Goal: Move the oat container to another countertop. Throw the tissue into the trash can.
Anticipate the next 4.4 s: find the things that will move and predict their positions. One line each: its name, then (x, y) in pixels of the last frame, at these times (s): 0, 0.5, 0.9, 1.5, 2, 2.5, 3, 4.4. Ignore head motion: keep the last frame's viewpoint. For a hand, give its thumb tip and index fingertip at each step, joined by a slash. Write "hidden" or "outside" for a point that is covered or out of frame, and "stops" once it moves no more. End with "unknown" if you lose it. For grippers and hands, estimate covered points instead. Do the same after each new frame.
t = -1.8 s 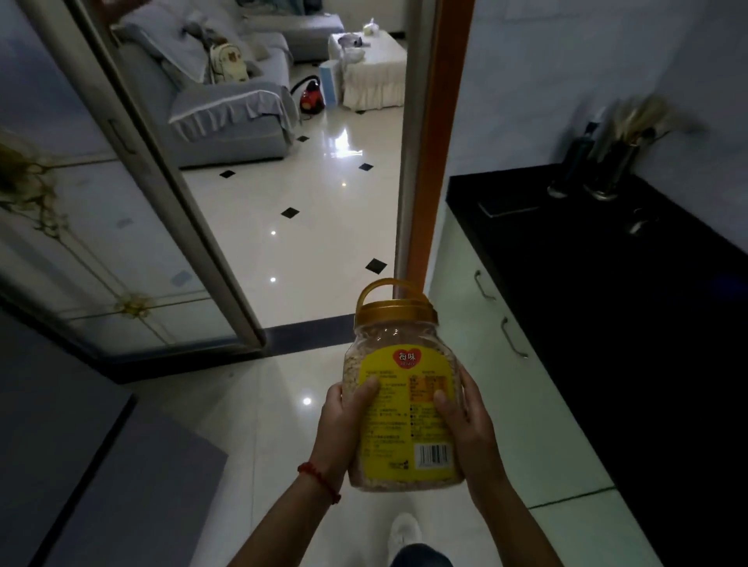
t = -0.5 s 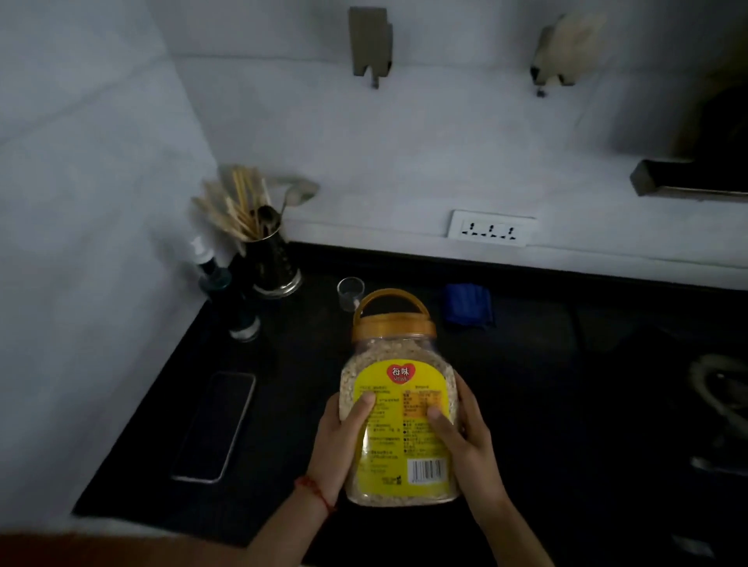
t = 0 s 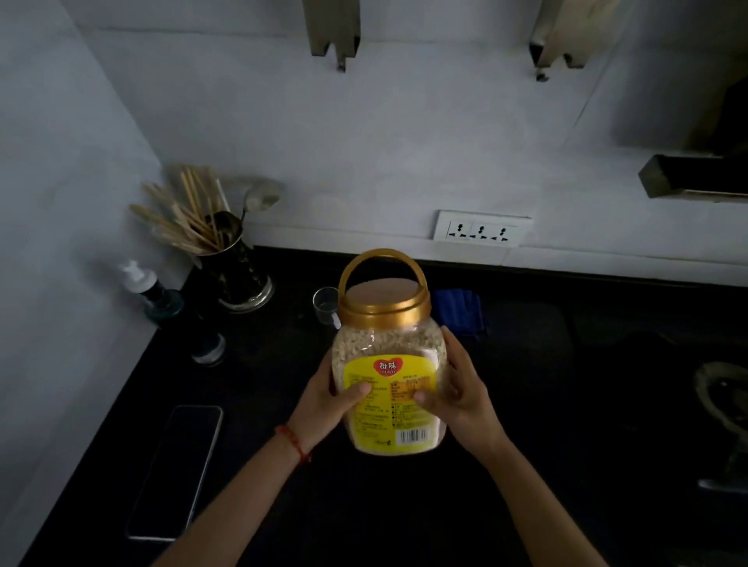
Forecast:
oat container with yellow label and gold lid: (389, 372) (401, 326) (399, 282) (395, 280) (395, 280) hidden hidden hidden
left hand: (379, 389)/(362, 347) (390, 363)/(363, 308) (389, 313)/(364, 278) (394, 344)/(383, 323) outside outside outside outside
right hand: (411, 395)/(435, 332) (419, 364)/(446, 305) (413, 317)/(430, 283) (466, 359)/(482, 343) outside outside unknown

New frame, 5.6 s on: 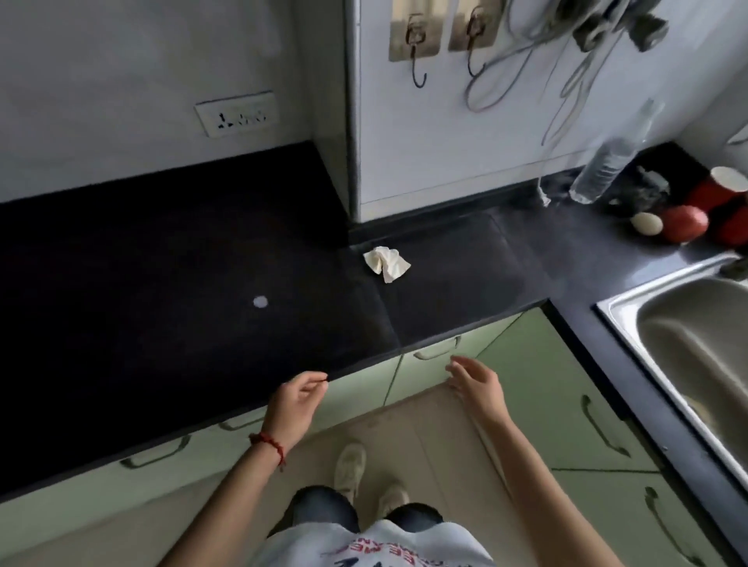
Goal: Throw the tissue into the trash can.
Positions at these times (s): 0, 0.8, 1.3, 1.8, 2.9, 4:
crumpled white tissue: (387, 263) (375, 268) (445, 330) outside outside outside
left hand: (325, 384)/(332, 379) (323, 357)/(318, 336) (362, 348)/(362, 335) (519, 492)/(513, 472) outside outside
right hand: (449, 366)/(444, 363) (387, 273)/(385, 266) (453, 337)/(458, 343) outside outside outside

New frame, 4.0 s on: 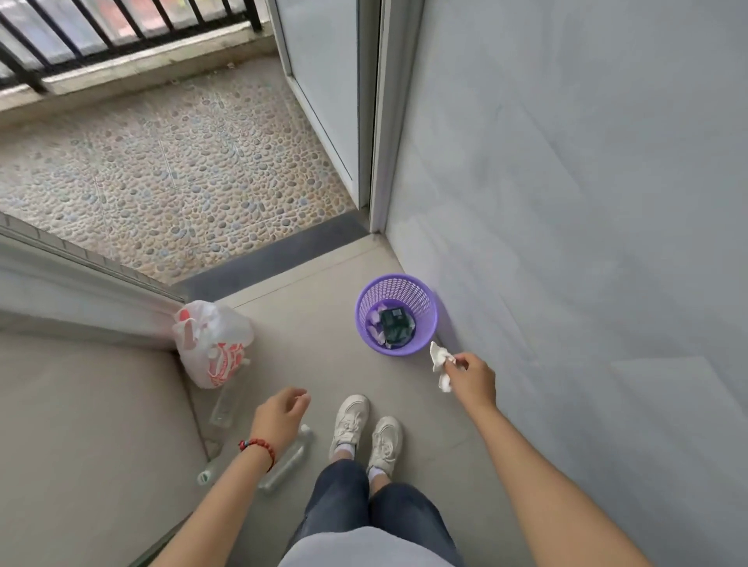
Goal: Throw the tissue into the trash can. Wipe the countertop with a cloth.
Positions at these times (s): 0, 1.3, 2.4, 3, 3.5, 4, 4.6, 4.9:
crumpled white tissue: (442, 364) (436, 339) hidden hidden hidden hidden hidden hidden
left hand: (305, 392)/(306, 391) (396, 366)/(385, 373) outside outside outside unknown
right hand: (448, 361)/(449, 364) (517, 547)/(513, 541) outside outside outside unknown

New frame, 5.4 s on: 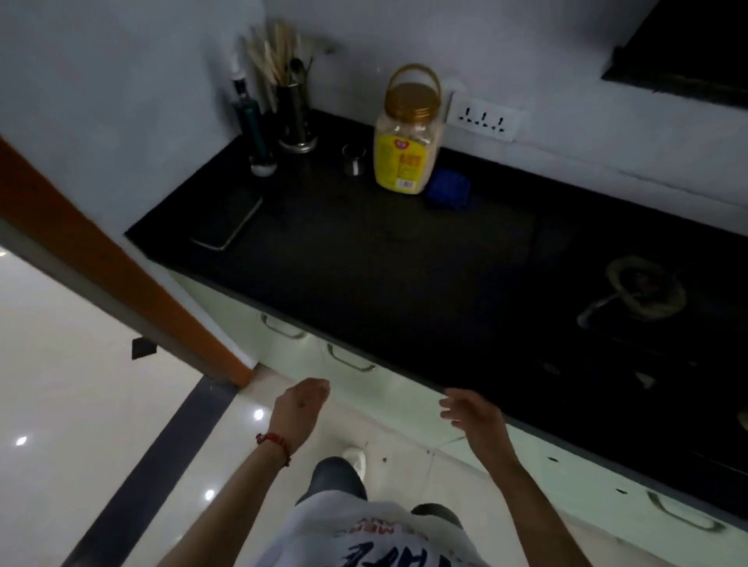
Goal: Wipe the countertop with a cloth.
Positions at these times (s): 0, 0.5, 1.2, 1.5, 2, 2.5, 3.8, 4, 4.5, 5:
blue cloth: (449, 189) (449, 189) (447, 181) (446, 191) (453, 218) (542, 369) outside outside outside outside
left hand: (322, 389)/(330, 386) (374, 283)/(368, 261) (376, 275)/(366, 270) (376, 275)/(367, 271) (377, 276)/(367, 269) (373, 303)/(373, 284) outside outside outside outside
right hand: (451, 402)/(442, 397) (453, 304)/(453, 297) (452, 175)/(464, 166) (442, 183)/(462, 177) (452, 213)/(469, 214) (543, 363)/(561, 370) outside outside outside unknown

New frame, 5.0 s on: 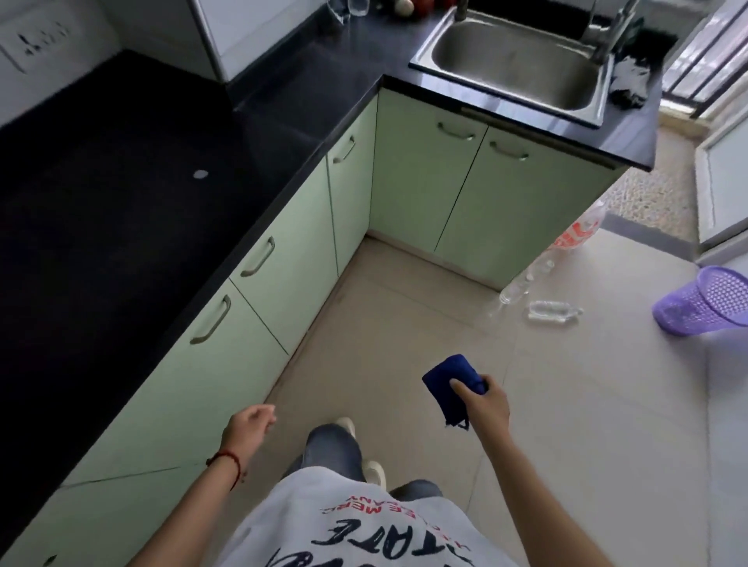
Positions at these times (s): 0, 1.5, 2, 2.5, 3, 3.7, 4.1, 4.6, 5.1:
blue cloth: (452, 387) (260, 150) (226, 153) (198, 151) (176, 183) (206, 177) (224, 172) (219, 187) (224, 329)
left hand: (271, 410)/(278, 417) (221, 223)/(194, 227) (200, 217)/(190, 239) (198, 221)/(190, 241) (204, 227)/(189, 240) (211, 231)/(189, 240) (215, 232)/(194, 241) (239, 247)/(222, 272) (376, 407)/(371, 404)
right hand: (453, 381)/(462, 381) (251, 145)/(246, 142) (229, 155)/(218, 144) (202, 154)/(186, 144) (186, 185)/(158, 178) (212, 175)/(194, 174) (217, 161)/(201, 156) (211, 181)/(194, 179) (221, 326)/(199, 333)

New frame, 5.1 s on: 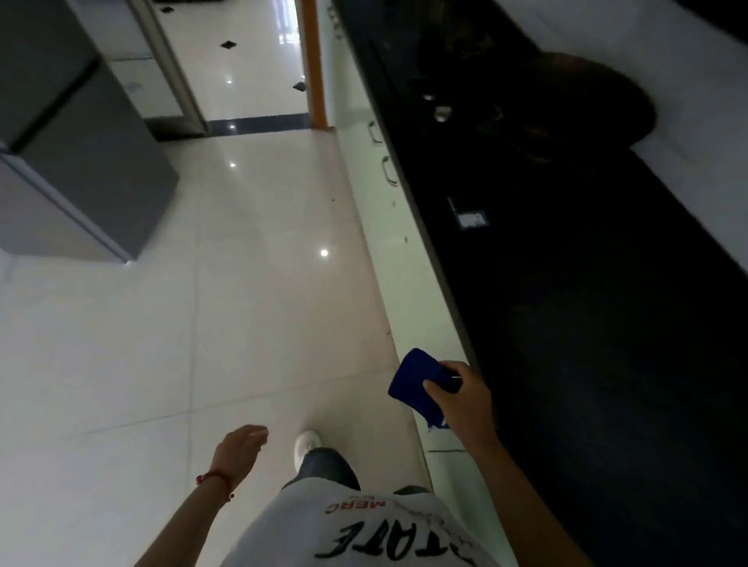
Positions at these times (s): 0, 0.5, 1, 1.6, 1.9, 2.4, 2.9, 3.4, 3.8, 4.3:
blue cloth: (422, 385) (344, 313) (317, 209) (270, 118) (278, 100) (291, 48) (300, 23) outside outside outside
left hand: (259, 440)/(268, 441) (198, 323)/(205, 328) (184, 194)/(190, 202) (163, 138)/(167, 142) (185, 64)/(189, 68) (212, 44)/(215, 54) (262, 6)/(264, 16) outside outside outside/(376, 1)
right hand: (425, 383)/(435, 365) (343, 308)/(357, 299) (315, 202)/(328, 201) (271, 112)/(280, 113) (277, 94)/(287, 97) (293, 44)/(299, 46) (302, 19)/(311, 23) outside outside outside

